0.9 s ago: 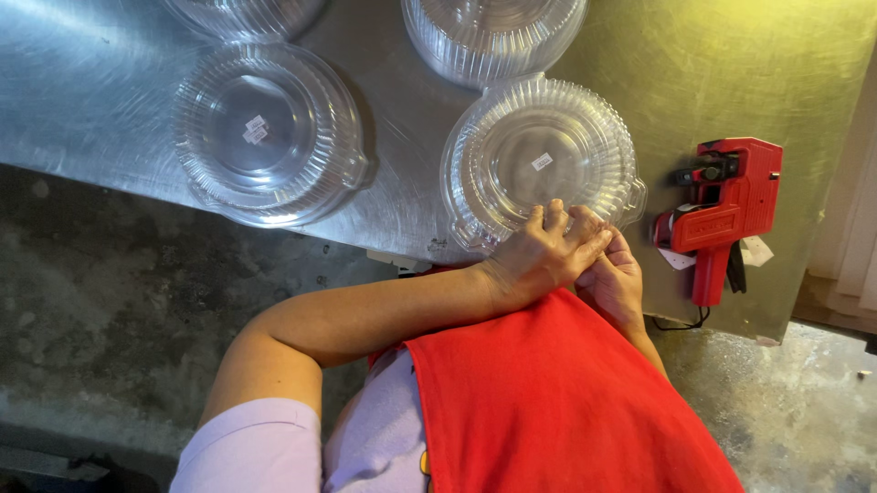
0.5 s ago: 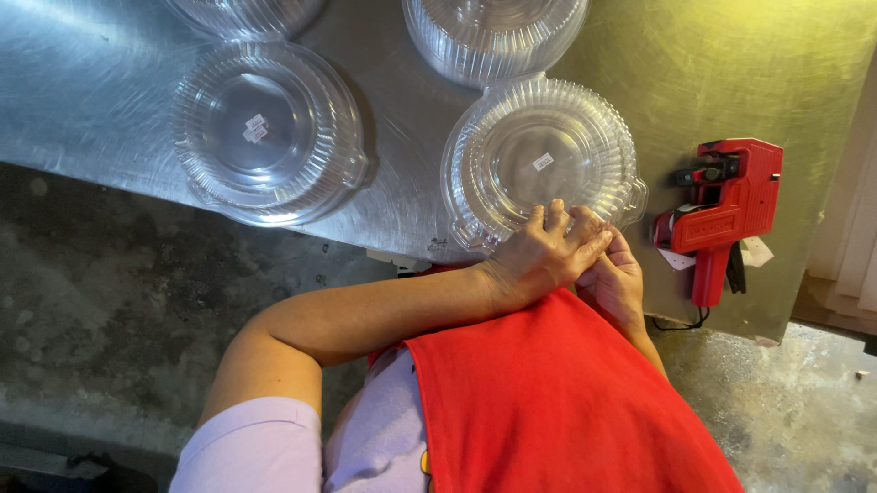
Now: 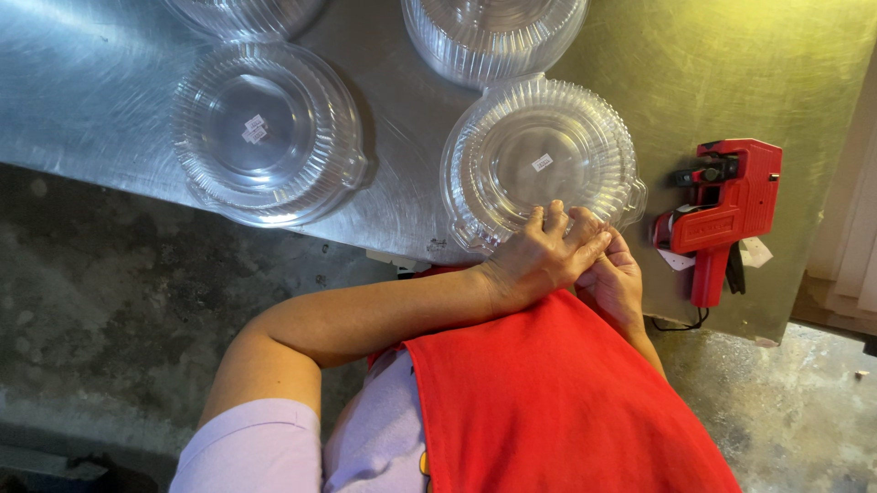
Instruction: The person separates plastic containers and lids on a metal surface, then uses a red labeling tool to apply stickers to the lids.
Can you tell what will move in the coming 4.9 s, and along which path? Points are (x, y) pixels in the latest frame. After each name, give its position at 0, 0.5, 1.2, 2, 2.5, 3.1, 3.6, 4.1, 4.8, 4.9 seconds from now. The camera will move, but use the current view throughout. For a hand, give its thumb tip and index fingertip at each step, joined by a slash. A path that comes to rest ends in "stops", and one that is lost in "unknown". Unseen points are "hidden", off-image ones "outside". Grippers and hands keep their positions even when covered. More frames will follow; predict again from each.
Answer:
red labeling gun: (722, 210) (722, 210) (722, 210) (658, 229) (745, 191) (765, 197) (765, 197) (765, 197) (797, 206) (780, 220)
clear plastic clamshell container: (543, 164) (571, 140) (645, 97) (621, 79) (638, 91) (637, 100) (410, 92) (248, 86) (279, 122) (281, 134)
left hand: (585, 251)/(606, 227) (585, 222)/(629, 180) (584, 250)/(632, 135) (536, 165)/(608, 150) (552, 191)/(610, 168) (578, 242)/(620, 185) (393, 47)/outside (229, 167)/(241, 145) (253, 215)/(255, 162) (288, 190)/(295, 148)
right hand: (595, 240)/(592, 220) (605, 236)/(600, 225) (696, 230)/(753, 204) (660, 275)/(664, 237) (693, 249)/(729, 211) (701, 187)/(690, 165) (546, 213)/(572, 148) unknown

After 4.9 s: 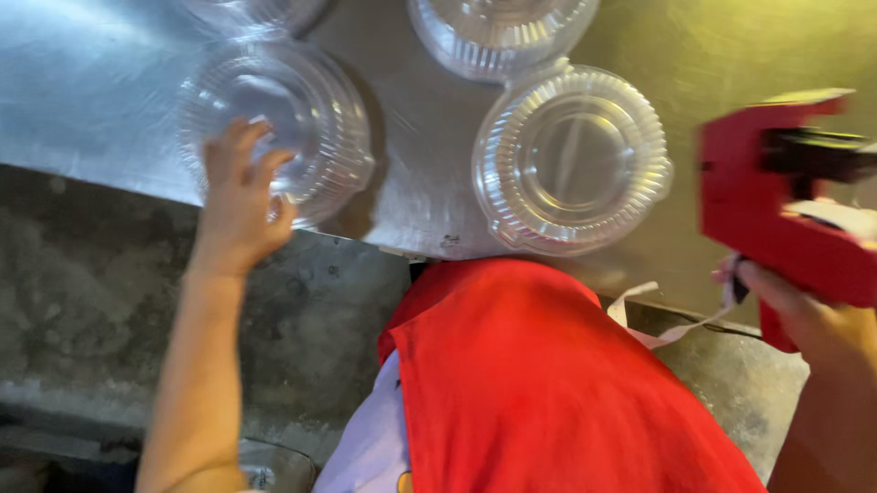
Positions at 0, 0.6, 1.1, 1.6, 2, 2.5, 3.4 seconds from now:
red labeling gun: (788, 212) (772, 205) (782, 197) stops
clear plastic clamshell container: (571, 160) (571, 160) (577, 177) (578, 177) (585, 177) (608, 168) (603, 163)
left hand: (289, 199)/(294, 158) (504, 200)/(512, 178) (518, 201)/(486, 126) (515, 206)/(482, 131) (521, 196)/(498, 132) (583, 264)/(602, 179) (602, 270)/(608, 175)
right hand: (756, 266)/(751, 251) (740, 275)/(775, 249) (644, 208)/(648, 204) (651, 208)/(667, 190) (678, 211)/(680, 191) (646, 248)/(629, 211) (634, 239)/(630, 208)

